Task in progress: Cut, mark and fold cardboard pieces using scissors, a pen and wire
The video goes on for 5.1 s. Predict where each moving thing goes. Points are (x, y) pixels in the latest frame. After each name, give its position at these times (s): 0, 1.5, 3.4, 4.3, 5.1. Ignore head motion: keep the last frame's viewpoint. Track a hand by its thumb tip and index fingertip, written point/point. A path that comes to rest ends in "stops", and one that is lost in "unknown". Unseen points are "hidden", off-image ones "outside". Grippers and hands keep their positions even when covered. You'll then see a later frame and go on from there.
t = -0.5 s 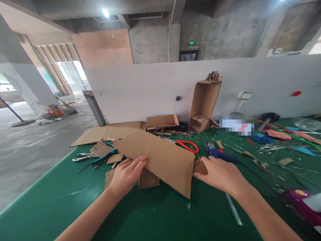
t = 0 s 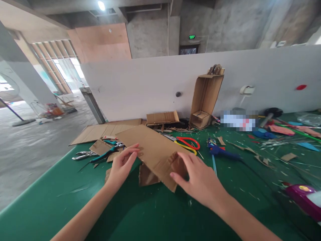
large cardboard sheet: (153, 153) (181, 200) (183, 200) (179, 204) (167, 209)
small square cardboard piece: (179, 166) (184, 145) (179, 154) (169, 178) (160, 181)
pale pink marker pen: hidden (161, 140) (156, 136) stops
left hand: (136, 154)/(140, 151) (166, 203)/(174, 176) (153, 144)/(158, 144) (169, 179)/(165, 163) (158, 191)/(166, 171)
right hand: (175, 171)/(179, 154) (184, 151)/(186, 143) (179, 158)/(178, 153) (172, 204)/(169, 180) (179, 175)/(177, 169)

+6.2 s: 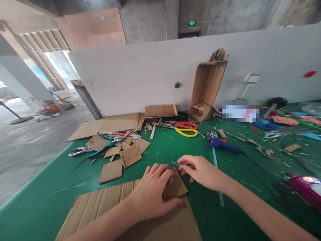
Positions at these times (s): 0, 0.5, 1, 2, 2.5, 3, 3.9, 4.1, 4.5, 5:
large cardboard sheet: (130, 218) (140, 214) stops
small square cardboard piece: (176, 185) (172, 173) (169, 171) (168, 171) (168, 171) (168, 172) (165, 171) (166, 172) stops
pale pink marker pen: (153, 131) (153, 131) (153, 131) (153, 131) (169, 120) (177, 134) (173, 179) (177, 184) (191, 165) (193, 170)
translucent pen cap: hidden hidden hidden hidden hidden (175, 129) (185, 152) stops
left hand: (180, 205)/(177, 179) (176, 183)/(176, 163) (169, 182)/(170, 166) (166, 181)/(169, 165) (166, 182)/(169, 165) (160, 174)/(170, 165) stops
right hand: (181, 167)/(176, 167) (180, 172)/(172, 164) (181, 168)/(170, 165) (158, 140)/(147, 137) (168, 123)/(164, 121) (176, 133)/(172, 137) (165, 183)/(173, 183) (171, 185)/(179, 186) (182, 164)/(186, 167) (186, 172)/(189, 177)

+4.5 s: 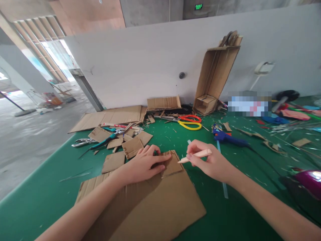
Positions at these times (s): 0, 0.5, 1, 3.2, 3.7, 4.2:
pale pink marker pen: (196, 156) (199, 162) (192, 154) hidden hidden (150, 123)
left hand: (163, 166)/(173, 158) (163, 166)/(173, 157) (164, 165)/(173, 157) (161, 169)/(154, 179) (160, 170)/(159, 180) (164, 173)/(167, 178)
right hand: (187, 155)/(191, 158) (191, 163)/(193, 169) (183, 152)/(189, 158) unknown

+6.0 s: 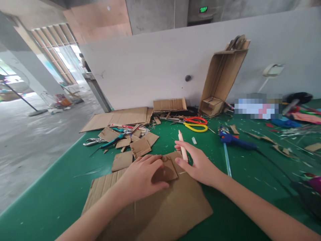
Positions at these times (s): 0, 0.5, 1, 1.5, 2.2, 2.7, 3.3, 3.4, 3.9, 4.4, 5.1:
small square cardboard piece: (166, 171) (157, 172) (159, 171) (159, 171) (159, 171) (159, 171) (160, 139) (165, 135) (169, 136) stops
pale pink marker pen: (183, 147) (185, 152) (182, 154) (178, 156) (176, 162) (182, 177) (194, 139) (194, 141) (192, 152) (176, 153) (179, 153)
left hand: (164, 182)/(161, 171) (157, 182)/(161, 166) (161, 184)/(164, 165) (161, 184)/(164, 166) (160, 184)/(164, 165) (160, 183)/(164, 165) (162, 146)/(162, 134) (168, 140)/(167, 128) (160, 142)/(163, 137) (158, 150)/(162, 147) (159, 151)/(162, 147)
right hand: (177, 160)/(175, 143) (179, 148)/(175, 155) (176, 149)/(172, 154) (172, 154)/(173, 159) (171, 162)/(171, 166) (174, 175)/(180, 181) (194, 145)/(189, 137) (195, 145)/(189, 139) (182, 147)/(181, 153) (167, 152)/(170, 159) (168, 154)/(173, 161)

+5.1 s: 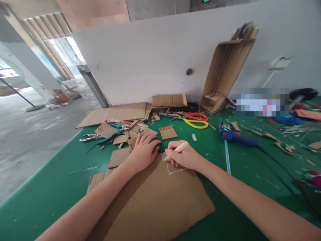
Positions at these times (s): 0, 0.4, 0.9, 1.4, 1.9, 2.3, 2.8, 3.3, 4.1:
pale pink marker pen: (178, 150) (179, 156) (182, 158) (183, 160) (177, 153) (179, 154) (189, 143) (191, 136) (194, 134)
translucent pen cap: (194, 137) (194, 137) (194, 137) (194, 137) (194, 137) (194, 137) hidden hidden (171, 131)
left hand: (157, 147)/(161, 143) (157, 147)/(160, 143) (157, 147)/(160, 143) (157, 147)/(160, 144) (157, 147)/(161, 144) (157, 147)/(161, 144) (157, 147)/(161, 143) (156, 134)/(164, 133) (173, 131)/(170, 131)
right hand: (167, 151)/(172, 158) (168, 154)/(175, 159) (171, 162)/(177, 164) (170, 163)/(178, 165) (168, 149)/(173, 155) (169, 152)/(175, 156) (182, 134)/(187, 142) (191, 141)/(184, 140) (197, 133)/(190, 129)

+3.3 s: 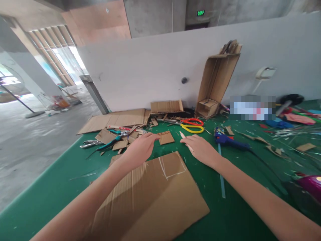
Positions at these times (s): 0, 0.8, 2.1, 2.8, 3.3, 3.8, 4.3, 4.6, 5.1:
large cardboard sheet: (144, 202) (144, 202) (151, 193) (149, 184) (129, 158) (152, 109) (106, 109) (108, 111) (111, 110)
pale pink marker pen: (186, 141) (185, 140) (180, 137) stops
translucent pen cap: hidden (167, 137) (173, 133) stops
red and yellow scissors: (189, 125) (189, 125) (189, 125) (185, 123) (204, 122) (218, 132) (201, 146) (191, 153) (194, 152)
left hand: (153, 140)/(161, 139) (168, 137)/(166, 137) (163, 170)/(159, 159) (145, 160)/(157, 148) (141, 132)/(148, 120) (129, 139)/(115, 128) (135, 136)/(133, 130) (133, 138)/(132, 133) (132, 138)/(130, 132)
right hand: (186, 146)/(180, 145) (190, 139)/(184, 135) (185, 146)/(183, 137) (188, 126)/(191, 120) (202, 118)/(187, 135) (190, 135)/(194, 133) (193, 156)/(201, 154) (183, 165)/(195, 164) (188, 164)/(196, 163)

